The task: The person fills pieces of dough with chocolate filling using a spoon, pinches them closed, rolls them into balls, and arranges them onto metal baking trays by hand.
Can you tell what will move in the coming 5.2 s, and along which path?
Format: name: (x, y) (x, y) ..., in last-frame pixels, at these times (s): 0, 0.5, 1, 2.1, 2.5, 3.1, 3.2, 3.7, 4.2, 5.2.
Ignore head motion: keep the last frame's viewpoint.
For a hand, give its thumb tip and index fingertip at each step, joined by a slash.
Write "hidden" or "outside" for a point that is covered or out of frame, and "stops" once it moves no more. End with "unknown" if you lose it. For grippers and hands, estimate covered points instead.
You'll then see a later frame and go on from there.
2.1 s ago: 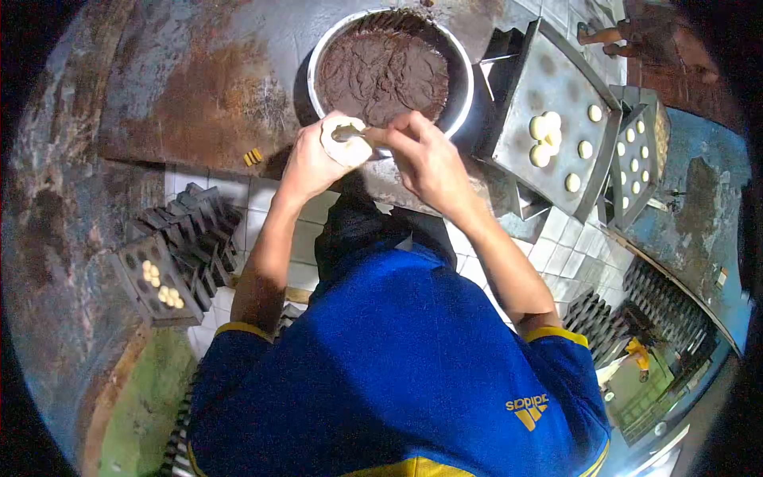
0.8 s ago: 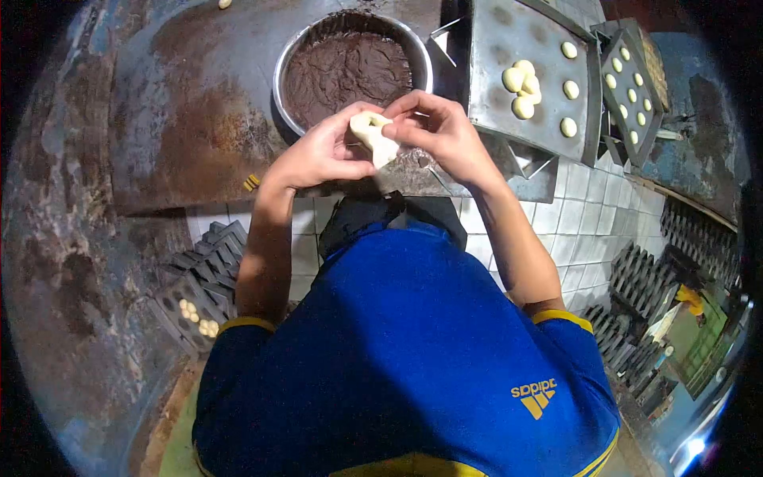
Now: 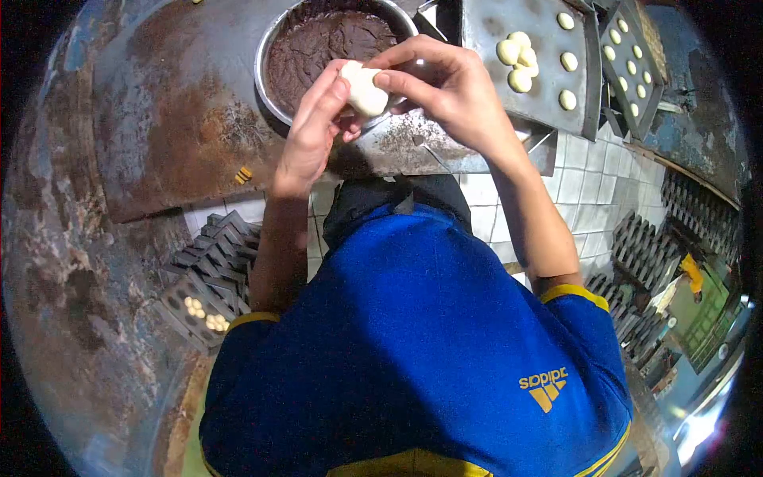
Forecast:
metal spoon: (434, 156) (434, 156) (434, 156) (434, 156) (434, 156) (434, 156) (434, 156) (434, 156) (434, 156) (402, 130)
pale dough piece: (364, 89) (434, 72) (570, 49) (551, 1) (535, 1) stops
pale dough piece: (527, 56) (527, 56) (527, 56) (527, 56) (527, 56) (531, 57) (542, 56) (573, 50) (499, 60) (265, 144)
left hand: (345, 79)/(365, 71) (432, 48)/(458, 62) (639, 72)/(629, 41) (574, 5)/outside (530, 55)/(516, 21) (545, 69)/(533, 37) (542, 68)/(533, 38) (592, 28)/(584, 40) (512, 8)/(512, 24) (283, 154)/(259, 139)
right hand: (383, 82)/(373, 72) (464, 76)/(459, 44) (590, 55)/(590, 34) (560, 3)/outside (541, 0)/outside (550, 56)/(542, 49) (562, 56)/(552, 52) (594, 40)/(590, 43) (523, 7)/(518, 18) (409, 133)/(411, 127)

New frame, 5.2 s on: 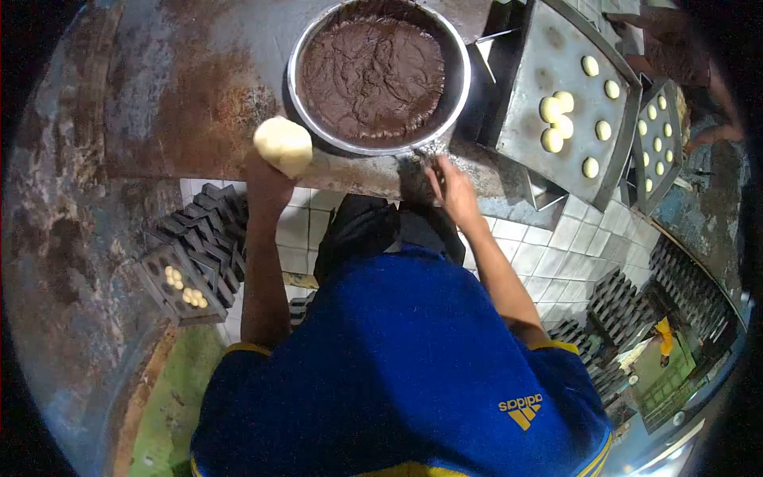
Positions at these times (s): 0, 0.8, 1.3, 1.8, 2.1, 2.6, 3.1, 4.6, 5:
metal spoon: (427, 165) (361, 132) (379, 131) (329, 156) (353, 166) (445, 172) (450, 186) (450, 186) hidden
pale dough piece: (284, 145) (265, 154) (284, 157) (318, 162) (332, 172) (351, 145) (390, 177) (526, 155) (631, 180)
left hand: (302, 165)/(280, 142) (285, 155)/(272, 142) (313, 163)/(295, 150) (341, 167)/(325, 143) (359, 178)/(351, 163) (377, 154)/(363, 132) (402, 209)/(410, 161) (567, 154)/(548, 117) (667, 220)/(673, 185)
right hand: (435, 171)/(437, 165) (381, 140)/(368, 130) (389, 135)/(386, 127) (373, 178)/(345, 160) (404, 202)/(380, 178) (446, 180)/(452, 171) (409, 183)/(408, 159) (559, 186)/(551, 152) (634, 183)/(637, 159)

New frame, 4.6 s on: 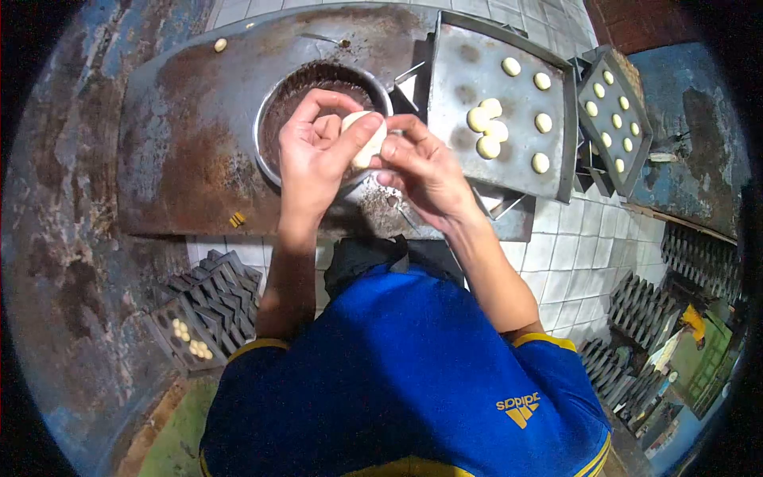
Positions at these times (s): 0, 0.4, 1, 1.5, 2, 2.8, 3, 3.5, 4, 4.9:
metal spoon: (405, 215) hidden hidden hidden hidden hidden hidden hidden hidden (322, 161)
pale dough piece: (364, 137) (498, 125) (507, 103) (480, 48) (469, 53) stops
pale dough piece: (488, 147) (488, 147) (488, 147) (488, 147) (488, 147) (493, 155) (494, 157) (456, 135) (361, 186) (266, 205)
left hand: (369, 117)/(356, 102) (546, 134)/(532, 97) (525, 104)/(519, 71) (514, 98)/(493, 51) (606, 177)/(616, 137) (515, 119)/(516, 129) (504, 108)/(508, 127) (435, 100)/(452, 129) (385, 181)/(378, 155) (270, 207)/(256, 196)
right hand: (389, 146)/(383, 127) (500, 123)/(502, 103) (550, 116)/(544, 94) (475, 50)/(474, 39) (459, 56)/(457, 37) (501, 150)/(496, 143) (508, 154)/(498, 152) (447, 127)/(454, 123) (347, 153)/(349, 145) (339, 162)/(328, 155)

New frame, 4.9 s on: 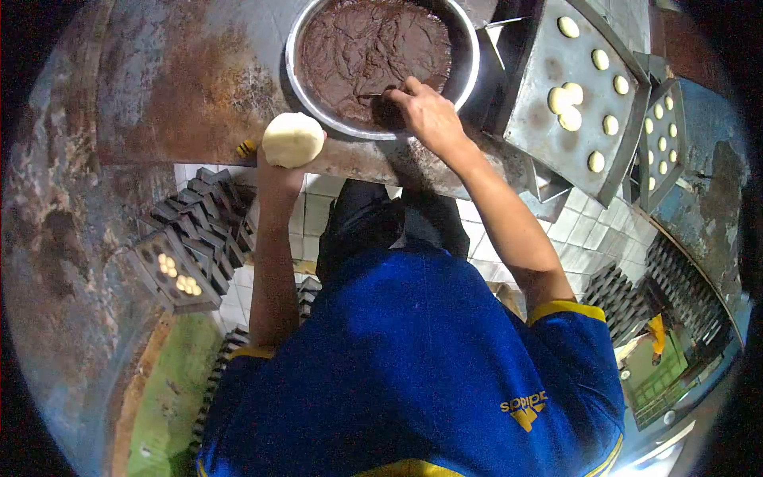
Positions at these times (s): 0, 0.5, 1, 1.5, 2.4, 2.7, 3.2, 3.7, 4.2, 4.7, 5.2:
metal spoon: (387, 100) (379, 114) (352, 123) (352, 121) (453, 164) stops
pale dough piece: (293, 140) (285, 135) (295, 130) (320, 133) (400, 138) (442, 172) (422, 174) (423, 166) (494, 142) (630, 181) (681, 244)
left hand: (304, 146)/(284, 129) (312, 142)/(295, 122) (330, 141)/(311, 118) (349, 146)/(343, 123) (438, 165)/(424, 117) (457, 195)/(461, 136) (416, 149)/(445, 107) (455, 138)/(452, 125) (509, 141)/(502, 121) (640, 184)/(625, 129) (694, 271)/(716, 221)
right hand: (409, 106)/(396, 93) (396, 120)/(385, 111) (377, 130)/(359, 129) (400, 171)/(371, 142) (439, 212)/(470, 138) (453, 185)/(465, 147) (430, 206)/(440, 127) (435, 209)/(475, 88) (534, 206)/(572, 114) (618, 180)/(605, 149) (628, 244)/(630, 209)

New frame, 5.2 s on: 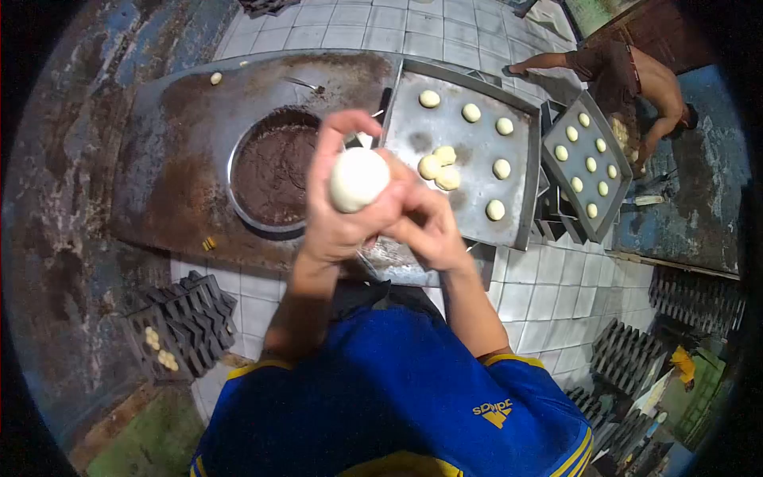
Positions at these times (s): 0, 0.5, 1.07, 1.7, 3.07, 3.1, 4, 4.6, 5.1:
metal spoon: (368, 265) (368, 265) (368, 265) (368, 265) (358, 251) (358, 257) (295, 217) (291, 217) (242, 214)
pale dough piece: (359, 179) (416, 187) (402, 189) hidden (408, 187) stops
pale dough piece: (448, 178) (448, 178) (448, 178) (441, 180) (258, 220) (251, 220) (215, 233) (217, 234) (230, 217)
left hand: (408, 191)/(375, 127) (419, 199)/(411, 161) (358, 203)/(336, 172) (426, 183)/(434, 160) (256, 224)/(254, 213) (250, 224)/(247, 214) (217, 242)/(214, 226) (227, 239)/(220, 229) (232, 223)/(230, 213)
right hand: (384, 228)/(374, 199) (410, 199)/(410, 173) (393, 197)/(388, 170) (452, 188)/(450, 186) (353, 256)/(359, 249) (352, 258)/(356, 248) (293, 211)/(293, 210) (285, 215)/(285, 214) (252, 237)/(230, 218)

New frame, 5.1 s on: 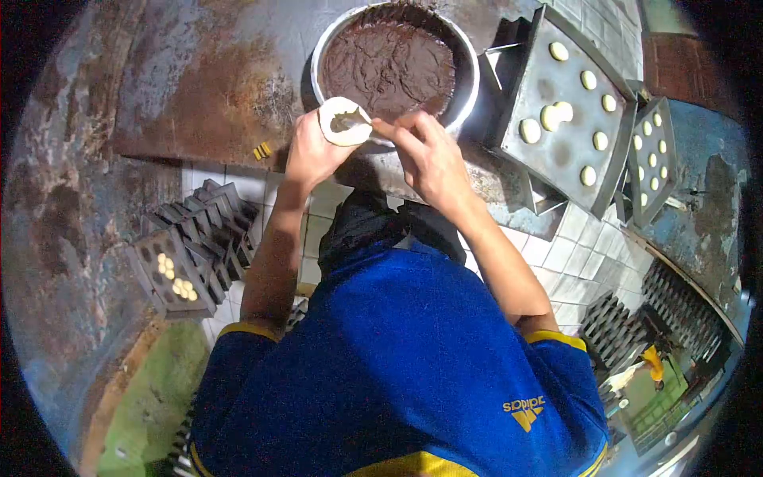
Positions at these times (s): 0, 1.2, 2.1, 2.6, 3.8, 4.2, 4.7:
metal spoon: (361, 119) (449, 187) (449, 187) (449, 187) (449, 187) hidden hidden
pale dough piece: (345, 122) (428, 126) (498, 123) (611, 129) (586, 159) (572, 156) (575, 160)
pale dough piece: (563, 111) (563, 111) (563, 111) (563, 111) (563, 111) (563, 111) (569, 125)
left hand: (365, 132)/(356, 117) (431, 142)/(435, 124) (501, 106)/(500, 105) (634, 142)/(629, 115) (585, 166)/(597, 129) (567, 148)/(566, 121) (566, 131)/(567, 125)
right hand: (405, 158)/(382, 127) (448, 133)/(442, 106) (489, 142)/(506, 89) (600, 154)/(596, 123) (585, 165)/(587, 150) (564, 163)/(574, 134) (584, 136)/(573, 119)

